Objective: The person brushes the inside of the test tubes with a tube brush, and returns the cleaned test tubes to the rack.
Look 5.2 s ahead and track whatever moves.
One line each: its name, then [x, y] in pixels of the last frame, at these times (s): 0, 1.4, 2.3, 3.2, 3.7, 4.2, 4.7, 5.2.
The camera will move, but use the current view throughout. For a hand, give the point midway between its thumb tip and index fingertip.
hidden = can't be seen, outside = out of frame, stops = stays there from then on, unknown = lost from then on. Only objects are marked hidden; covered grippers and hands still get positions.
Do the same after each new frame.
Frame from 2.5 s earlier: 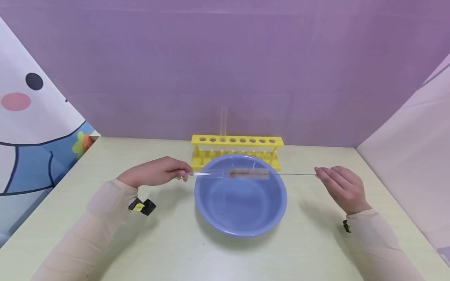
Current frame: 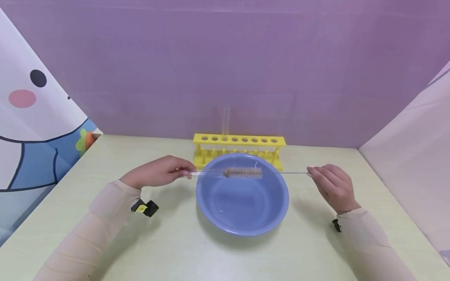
clear glass test tube: [202, 173] [209, 171] [212, 171] [215, 170] [216, 169] [219, 169] [222, 169] [225, 169]
wire-handled tube brush: [266, 173] [260, 171] [256, 171] [253, 170] [252, 170] [250, 169] [248, 170] [245, 169]
left hand: [192, 176] [199, 175] [201, 173] [204, 172] [205, 171] [207, 171] [210, 171] [213, 171]
right hand: [309, 173] [301, 171] [296, 173] [292, 174] [291, 175] [288, 175] [286, 174] [282, 173]

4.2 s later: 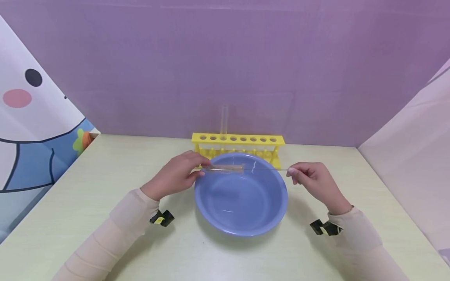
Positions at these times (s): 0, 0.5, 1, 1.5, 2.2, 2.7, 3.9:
clear glass test tube: [218, 169] [221, 169] [224, 169] [225, 168] [229, 168] [231, 168] [236, 166]
wire-handled tube brush: [249, 169] [247, 169] [244, 169] [241, 168] [236, 167] [233, 168] [227, 167]
left hand: [205, 171] [208, 171] [211, 171] [212, 171] [216, 172] [219, 172] [227, 169]
right hand: [287, 174] [285, 173] [281, 172] [277, 170] [274, 167] [272, 167] [265, 165]

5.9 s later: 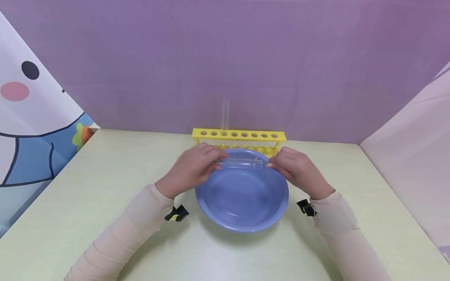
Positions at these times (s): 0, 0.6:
right hand: [268, 169] [271, 161]

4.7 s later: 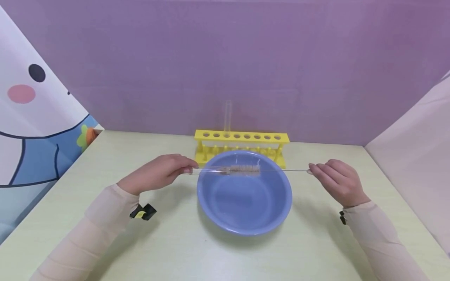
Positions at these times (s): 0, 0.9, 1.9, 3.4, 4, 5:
wire-handled tube brush: [266, 170] [274, 166] [272, 167] [270, 167] [264, 168] [255, 167]
left hand: [192, 172] [182, 169] [187, 165] [188, 166] [191, 167] [195, 169]
right hand: [310, 169] [319, 168] [317, 168] [313, 167] [309, 170] [296, 171]

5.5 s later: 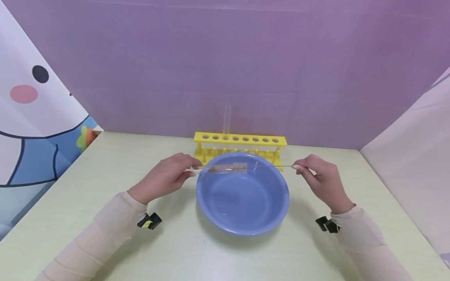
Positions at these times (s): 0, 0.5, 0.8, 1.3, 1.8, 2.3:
clear glass test tube: [210, 169] [212, 169] [213, 167] [220, 165] [225, 164] [229, 163]
left hand: [196, 171] [197, 171] [199, 170] [206, 168] [212, 167] [217, 167]

